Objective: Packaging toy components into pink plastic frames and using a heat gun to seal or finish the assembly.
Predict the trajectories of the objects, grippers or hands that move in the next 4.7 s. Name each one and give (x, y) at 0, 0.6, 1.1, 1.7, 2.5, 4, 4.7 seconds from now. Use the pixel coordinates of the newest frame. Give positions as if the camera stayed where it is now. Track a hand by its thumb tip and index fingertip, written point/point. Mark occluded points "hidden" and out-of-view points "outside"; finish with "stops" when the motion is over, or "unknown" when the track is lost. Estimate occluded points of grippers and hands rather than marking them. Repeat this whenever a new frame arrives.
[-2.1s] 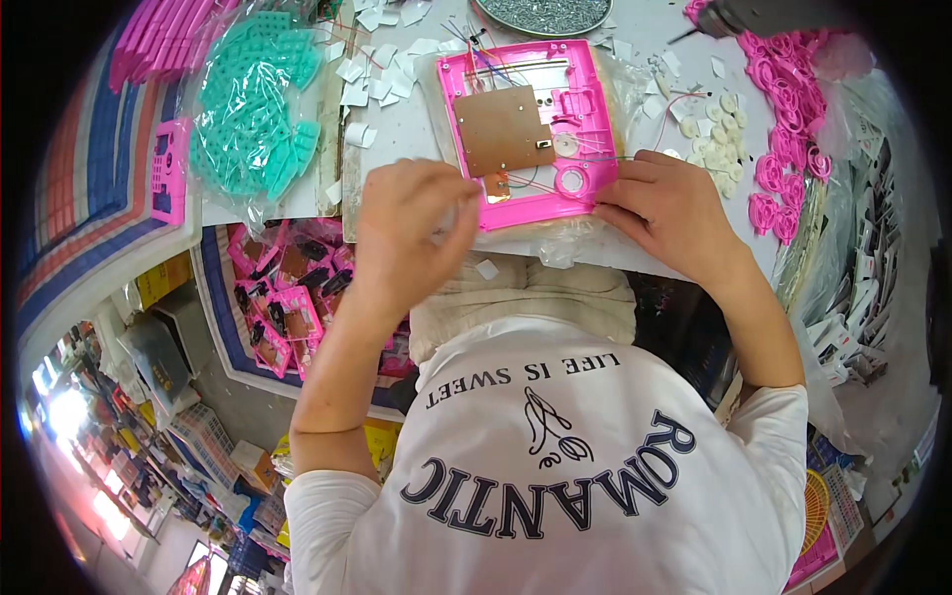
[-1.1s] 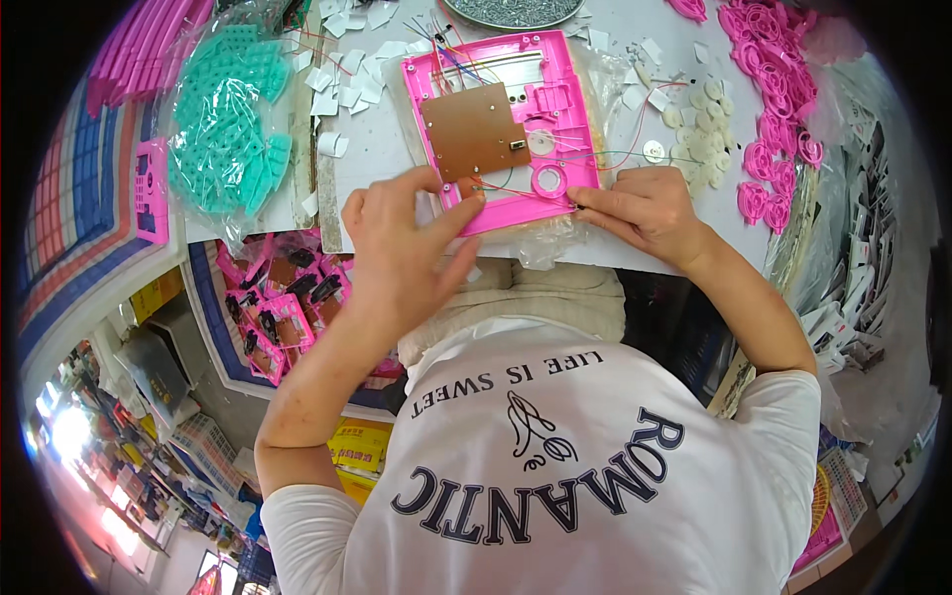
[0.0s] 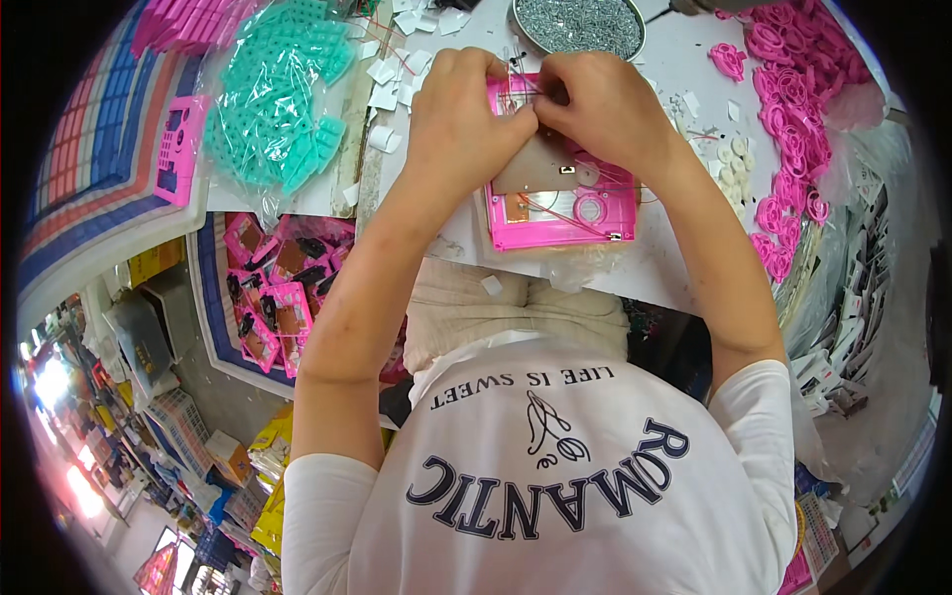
left hand: (519, 104)/(498, 76) (524, 64)/(513, 54) (492, 78)/(495, 53) (565, 96)/(569, 83) (583, 138)/(603, 113) (560, 122)/(561, 109) (555, 110)/(551, 104)
right hand: (540, 100)/(549, 88) (531, 201)/(514, 181) (568, 82)/(561, 67) (586, 161)/(599, 155) (592, 163)/(596, 156) (586, 134)/(586, 122) (586, 161)/(573, 124)

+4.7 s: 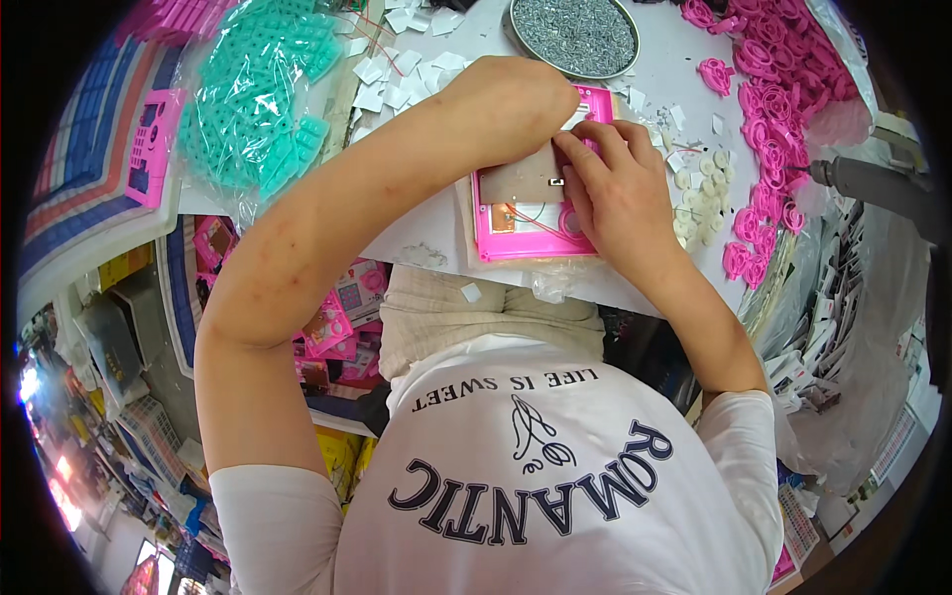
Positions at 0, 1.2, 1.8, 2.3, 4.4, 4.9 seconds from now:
black plastic feeder module: hidden hidden hidden hidden (557, 180) (514, 218)
left hand: (541, 118)/(537, 111) (466, 131)/(473, 119) (454, 131)/(452, 121) (517, 80)/(501, 66) (497, 124)/(492, 113) (499, 124)/(496, 116)
right hand: (570, 170)/(560, 134) (579, 180)/(559, 140) (535, 253)/(511, 217) (566, 177)/(554, 142) (558, 176)/(553, 147) (540, 271)/(536, 191)

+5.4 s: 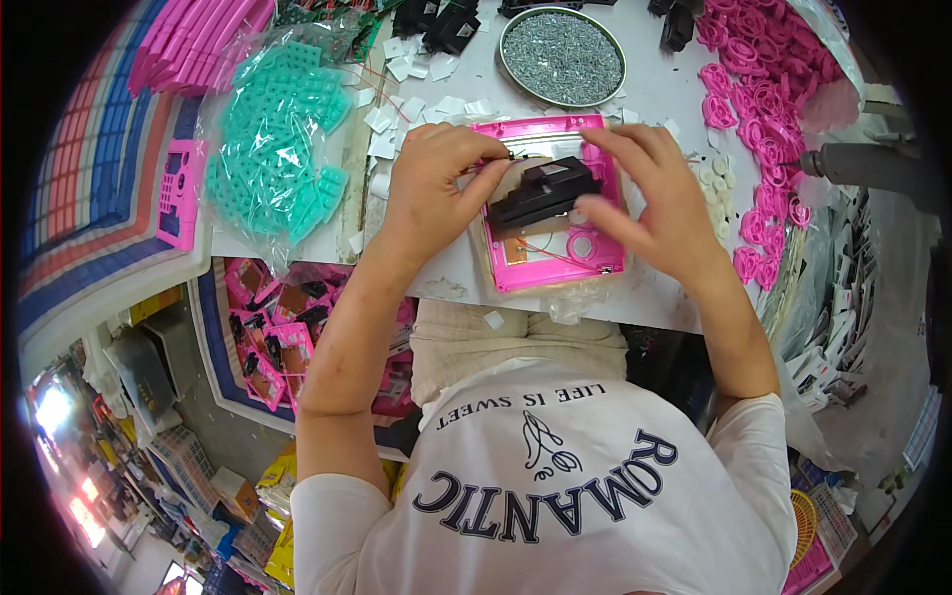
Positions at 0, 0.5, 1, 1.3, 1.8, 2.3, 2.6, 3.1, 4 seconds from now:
gray electric screwdriver: (875, 165) (875, 165) (875, 165) (875, 165) (875, 165) (875, 165) (875, 165) (774, 37) (805, 243)
left hand: (503, 165)/(501, 155) (508, 181)/(516, 167) (514, 185)/(519, 173) (513, 177)/(513, 165) (510, 191)/(509, 182) (516, 176)/(512, 166) (538, 110)/(531, 106) (560, 73)/(557, 68) (563, 220)/(557, 216)
right hand: (585, 196)/(593, 150) (570, 213)/(567, 166) (571, 214)/(568, 166) (569, 215)/(564, 168) (563, 219)/(541, 183) (564, 218)/(542, 186) (564, 216)/(549, 169) unknown

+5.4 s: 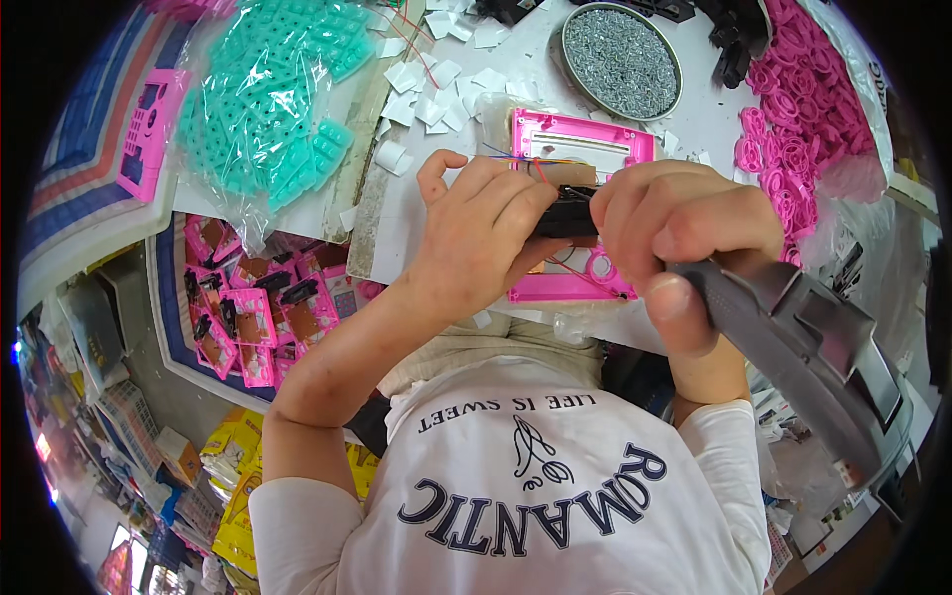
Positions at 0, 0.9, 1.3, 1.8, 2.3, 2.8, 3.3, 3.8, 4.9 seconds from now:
black plastic feeder module: (565, 213) (594, 157) (583, 142) (579, 141) (592, 140) (592, 140) (592, 140) (592, 143) hidden
gray electric screwdriver: (773, 335) (906, 185) (906, 185) (906, 185) (861, 210) (866, 311) (858, 294) (793, 138) (831, 143)
left hand: (555, 247)/(552, 197) (565, 233)/(545, 156) (560, 222)/(562, 147) (598, 73)/(593, 60) (623, 64)/(599, 59) (608, 207)/(622, 196) (607, 197)/(618, 162) (571, 165)/(587, 127) (552, 316)/(580, 262)
right hand: (639, 307)/(670, 236) (619, 136)/(621, 155) (619, 169)/(616, 126) (606, 164)/(604, 127) (898, 243)/(843, 46) (851, 319)/(868, 232) (844, 304)/(846, 233) (698, 107)/(712, 103) (642, 217)/(646, 207)

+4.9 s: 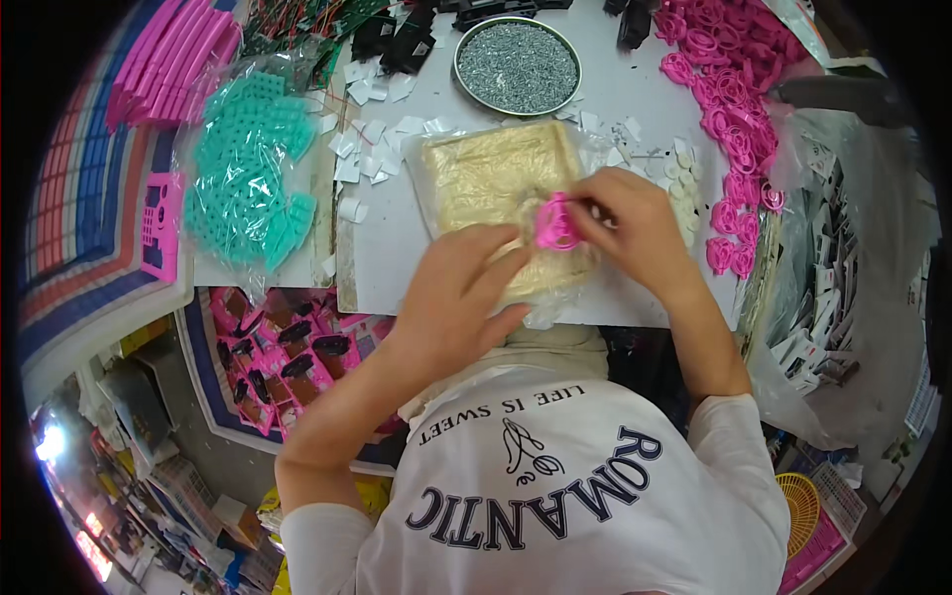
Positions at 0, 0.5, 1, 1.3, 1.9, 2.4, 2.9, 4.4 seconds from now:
small pink plastic wheel: (556, 222) (545, 209) (540, 218) (537, 214) (526, 219) (526, 219) hidden hidden
pink plastic frame with empty keypad grid: (161, 225) (161, 225) (169, 226) (151, 212) (331, 223) (414, 180) (519, 163) (492, 200)
white printed faceplate: hidden hidden hidden hidden hidden (841, 291) (502, 180) (474, 232)
left hand: (512, 310)/(517, 254) (541, 298)/(537, 240) (164, 186)/(131, 190) (139, 209)/(121, 208) (248, 238)/(233, 204) (331, 218)/(284, 156) (412, 236)/(414, 171) (494, 256)/(353, 169)
right hand: (578, 199)/(580, 189) (559, 227)/(549, 203) (559, 233)/(550, 211) (547, 235)/(541, 207) (814, 278)/(832, 267) (838, 282)/(862, 265) (479, 323)/(447, 246) (556, 242)/(524, 166)

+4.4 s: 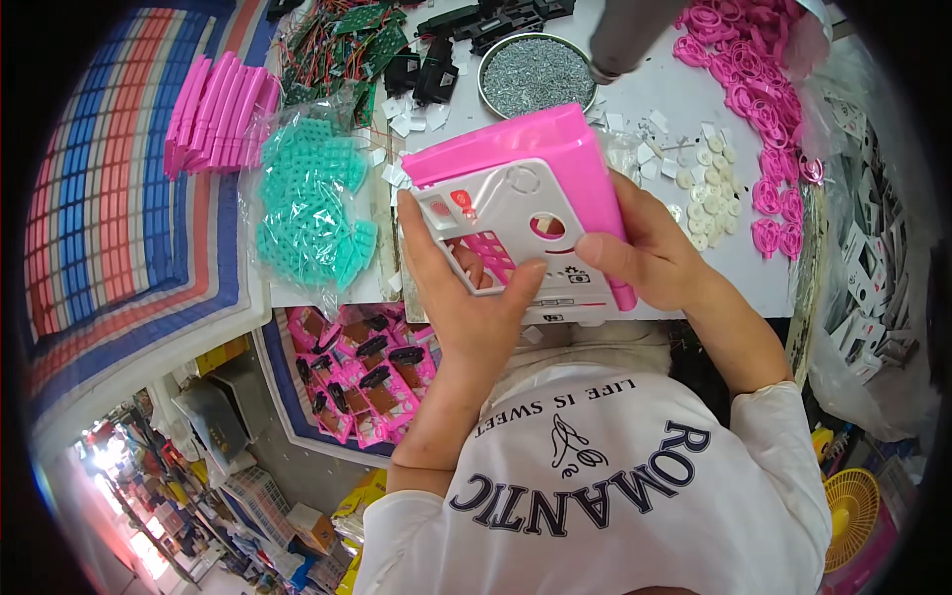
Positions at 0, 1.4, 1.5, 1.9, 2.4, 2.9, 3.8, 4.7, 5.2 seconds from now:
pink plastic frame with empty keypad grid: (521, 211) (509, 203) (507, 203) (547, 199) (557, 238) (550, 216) (544, 211) stops
white printed faceplate: (509, 241) (510, 228) (507, 228) (544, 235) hidden hidden hidden hidden hidden
left hand: (534, 261)/(400, 198) (399, 200)/(438, 213) (399, 205)/(435, 215) (445, 218)/(451, 203) (520, 316)/(525, 275) (495, 229)/(471, 195) (471, 234)/(466, 220) (528, 310)/(530, 273) (510, 237)/(484, 219)
right hand: (574, 242)/(543, 177) (592, 263)/(570, 218) (588, 267)/(569, 224) (600, 184)/(588, 145) (629, 287)/(612, 248) (624, 271)/(614, 233) (637, 273)/(624, 232) (604, 328)/(560, 257) (538, 165)/(512, 135)

